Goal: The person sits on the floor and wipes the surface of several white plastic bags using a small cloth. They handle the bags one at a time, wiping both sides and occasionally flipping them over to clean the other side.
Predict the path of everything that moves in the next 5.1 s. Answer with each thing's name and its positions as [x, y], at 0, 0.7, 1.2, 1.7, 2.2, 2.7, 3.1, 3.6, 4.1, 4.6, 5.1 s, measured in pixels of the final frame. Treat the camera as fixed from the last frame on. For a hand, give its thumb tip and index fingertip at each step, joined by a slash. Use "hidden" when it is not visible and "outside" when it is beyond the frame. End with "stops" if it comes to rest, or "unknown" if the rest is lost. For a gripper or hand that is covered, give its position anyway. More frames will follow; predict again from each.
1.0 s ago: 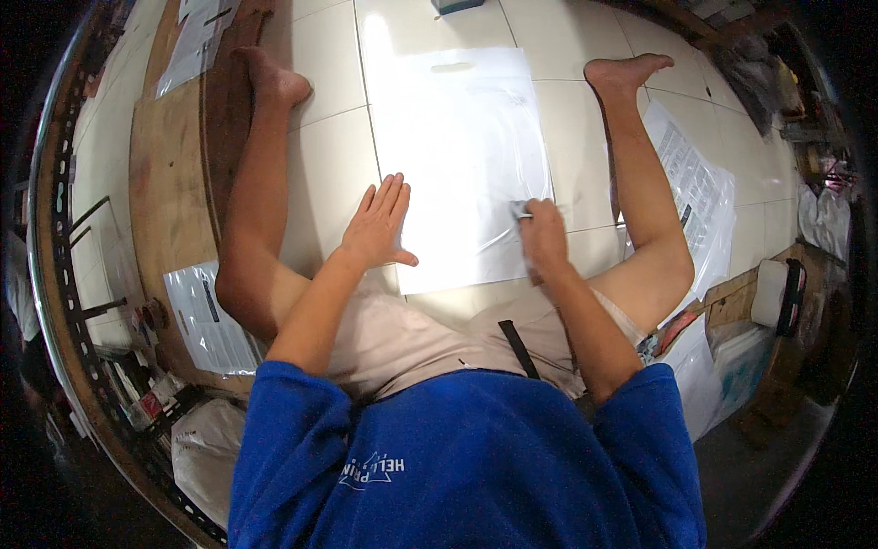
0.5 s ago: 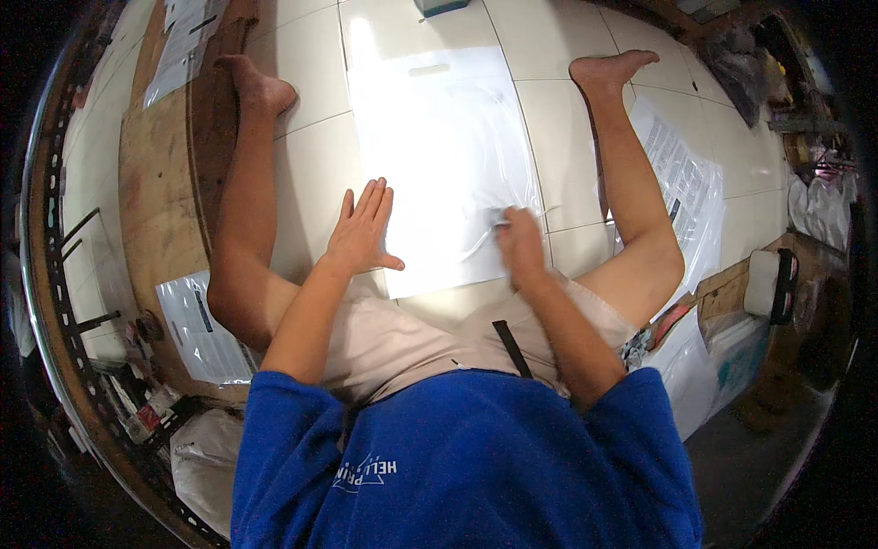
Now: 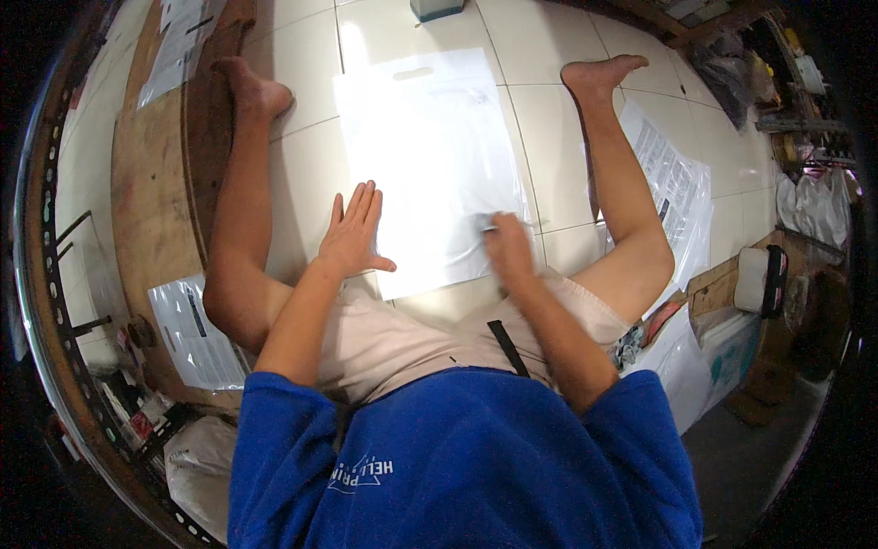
white plastic bag with cut-out handle: [436, 172] [436, 172] [436, 172] [436, 172] [436, 172] [436, 172] [436, 172] [436, 172] [436, 172] [427, 170] [422, 186]
small gray-blue stained cloth: [486, 222] [470, 221] [475, 201] [483, 183] [483, 175] [422, 195] [456, 165] [433, 178] [488, 148] [477, 128] [465, 181]
right hand: [490, 234]/[492, 227] [475, 233]/[474, 221] [476, 212]/[471, 201] [490, 192]/[487, 182] [474, 190]/[473, 184] [436, 203]/[431, 197] [454, 176]/[451, 172] [443, 184]/[436, 178] [503, 154]/[498, 141] [492, 139]/[483, 129] [481, 183]/[475, 172]

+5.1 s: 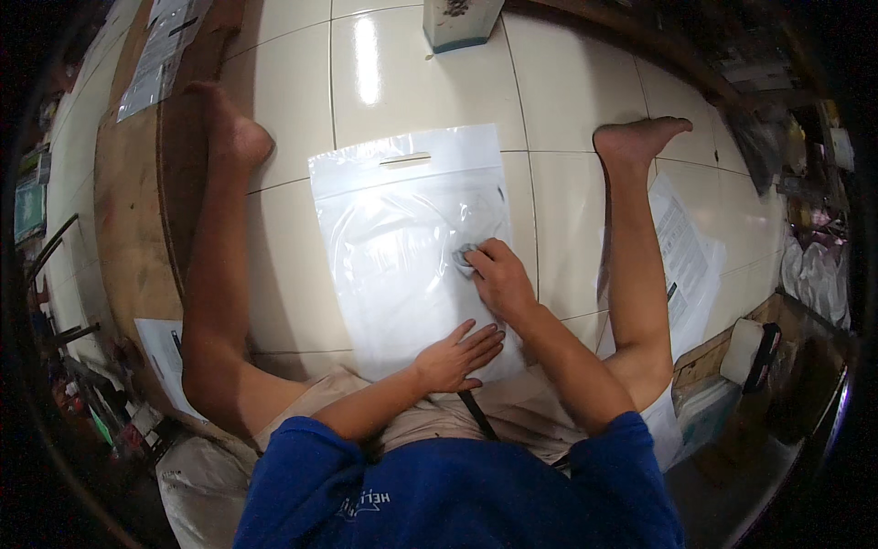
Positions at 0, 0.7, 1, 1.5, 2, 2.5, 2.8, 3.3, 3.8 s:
small gray-blue stained cloth: [466, 258] [514, 168] [449, 206] [686, 340] [593, 433] [575, 427] [566, 435] [564, 442] hidden
small white cloth: hidden hidden hidden hidden [534, 435] [534, 435] [534, 435] [531, 431] [557, 450]
left hand: [481, 385]/[499, 345] [483, 387]/[504, 345] [480, 387]/[499, 346] [471, 353]/[486, 326] [336, 231]/[336, 209] [346, 244]/[346, 223] [348, 242]/[350, 221] [356, 243]/[355, 222] [353, 238]/[356, 215]
right hand: [484, 261]/[479, 249] [507, 189]/[508, 177] [458, 220]/[454, 206] [702, 339]/[698, 319] [601, 432]/[608, 422] [579, 429]/[588, 425] [569, 435]/[580, 435] [520, 437]/[542, 424] [562, 447]/[561, 447]

